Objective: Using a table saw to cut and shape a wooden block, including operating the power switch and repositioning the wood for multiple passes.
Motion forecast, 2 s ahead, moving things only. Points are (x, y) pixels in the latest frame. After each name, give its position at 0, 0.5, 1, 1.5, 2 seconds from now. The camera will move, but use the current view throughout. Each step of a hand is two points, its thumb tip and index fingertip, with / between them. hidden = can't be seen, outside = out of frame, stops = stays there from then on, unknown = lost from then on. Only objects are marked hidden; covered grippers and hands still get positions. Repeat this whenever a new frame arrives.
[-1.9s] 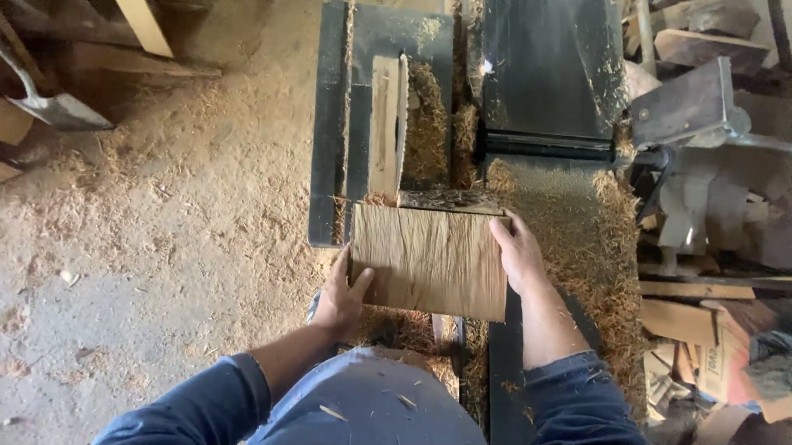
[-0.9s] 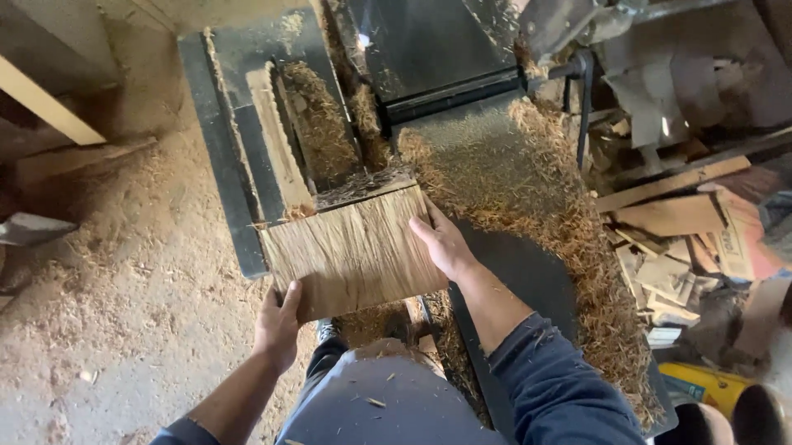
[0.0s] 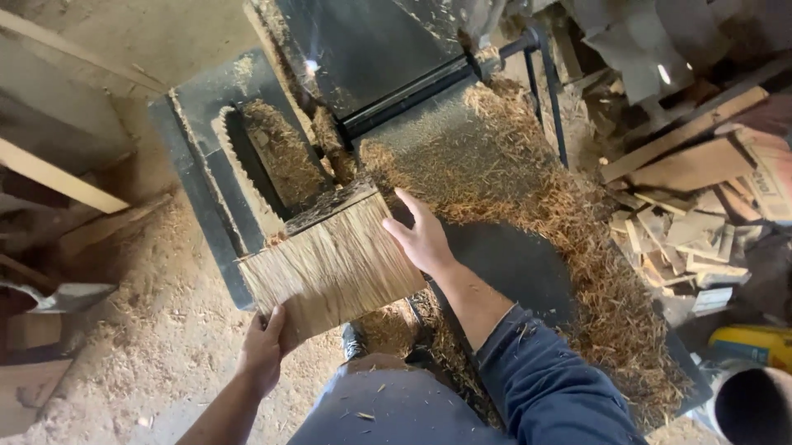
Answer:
large rectangular wooden block: (332, 267) (317, 278) (299, 282) (295, 283) (309, 277)
narrow wood offcut with bark: (330, 206) (322, 213) (324, 211) (343, 179) (521, 267)
left hand: (280, 307)/(285, 311) (277, 303)/(265, 301) (259, 314)/(248, 305) stops
right hand: (382, 219)/(394, 190) (305, 233)/(303, 201) (298, 212)/(309, 197) (339, 194)/(330, 171) (504, 280)/(527, 257)

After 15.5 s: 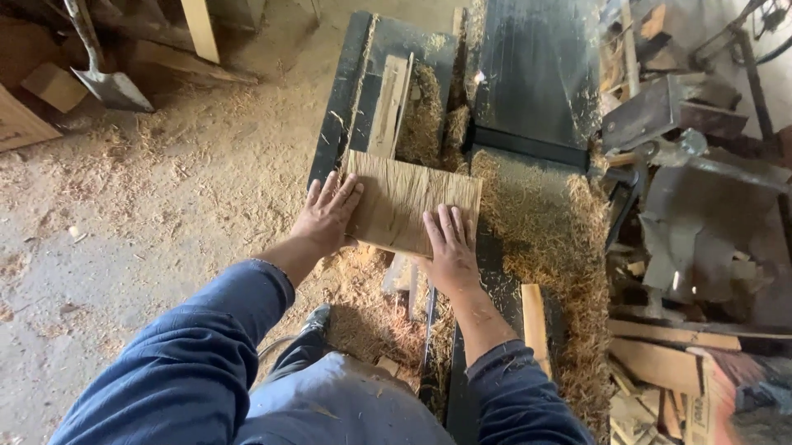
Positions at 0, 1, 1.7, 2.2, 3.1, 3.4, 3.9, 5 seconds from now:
large rectangular wooden block: (410, 205) (409, 200) (409, 194) (409, 187) (410, 180) (411, 177) (411, 172) (413, 162)
left hand: (353, 245)/(357, 188) (352, 241)/(361, 181) (353, 233)/(364, 173) (357, 225)/(367, 166) (361, 215)/(369, 156) (363, 211)/(370, 153) (363, 206)/(370, 147) (364, 194)/(374, 135)
right hand: (415, 260)/(426, 213) (421, 253)/(427, 205) (424, 243)/(430, 196) (424, 236)/(433, 189) (423, 226)/(434, 180) (424, 224)/(434, 178) (424, 218)/(435, 172) (426, 203)/(437, 160)

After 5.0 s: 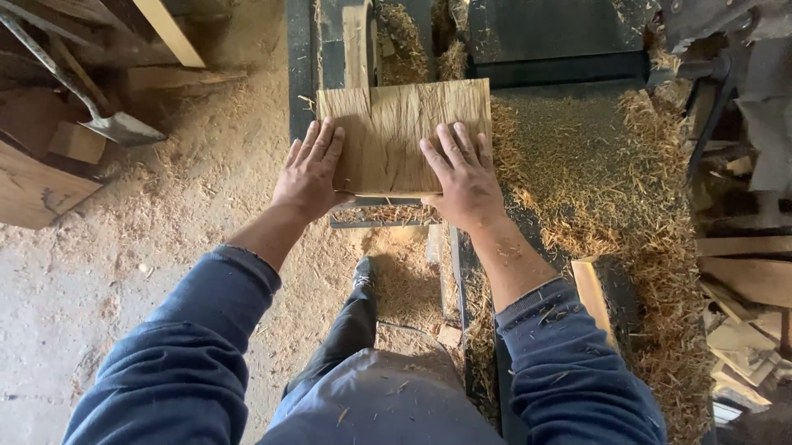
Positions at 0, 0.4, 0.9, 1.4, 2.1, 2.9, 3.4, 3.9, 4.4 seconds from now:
large rectangular wooden block: (405, 140) (405, 135) (406, 130) (406, 125) (407, 119) (406, 114) (406, 110) (406, 106) (406, 103)
left hand: (349, 204)/(339, 132) (350, 200)/(340, 127) (353, 195)/(340, 123) (351, 191)/(340, 118) (352, 187)/(342, 110) (351, 182)/(341, 104) (352, 179)/(342, 102) (354, 175)/(341, 99) (350, 171)/(341, 95)
right hand: (422, 198)/(422, 142) (423, 194)/(423, 137) (424, 190)/(424, 133) (425, 186)/(424, 126) (426, 179)/(424, 122) (425, 175)/(423, 115) (425, 171)/(423, 112) (425, 167)/(423, 108) (425, 163)/(423, 106)

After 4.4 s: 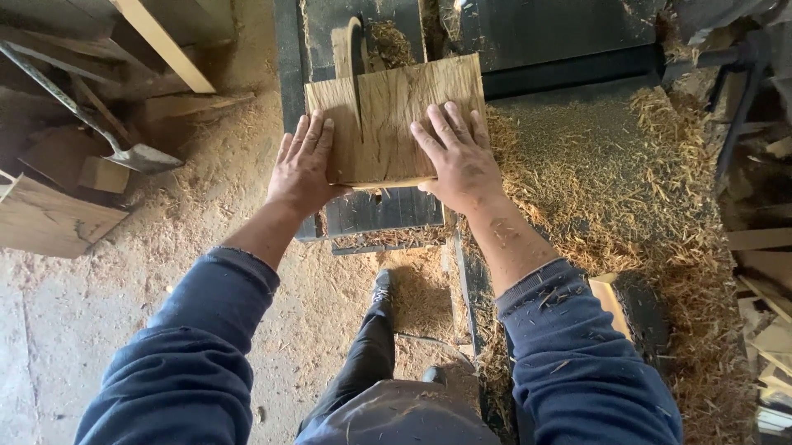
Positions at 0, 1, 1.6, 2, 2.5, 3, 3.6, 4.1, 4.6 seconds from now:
large rectangular wooden block: (396, 125) (394, 121) (394, 123) (395, 121) (398, 118) (397, 113) (396, 110) (395, 105) (396, 102)
left hand: (346, 197)/(330, 122) (348, 192)/(328, 119) (350, 191)/(328, 136) (351, 189)/(330, 132) (351, 184)/(330, 128) (353, 180)/(330, 126) (351, 175)/(330, 121) stops
right hand: (420, 185)/(414, 127) (420, 181)/(412, 123) (408, 186)/(400, 130) (407, 183)/(401, 126) (412, 180)/(402, 123) (410, 177)/(400, 120) (409, 172)/(400, 115) (409, 169)/(400, 112) (408, 164)/(399, 107)

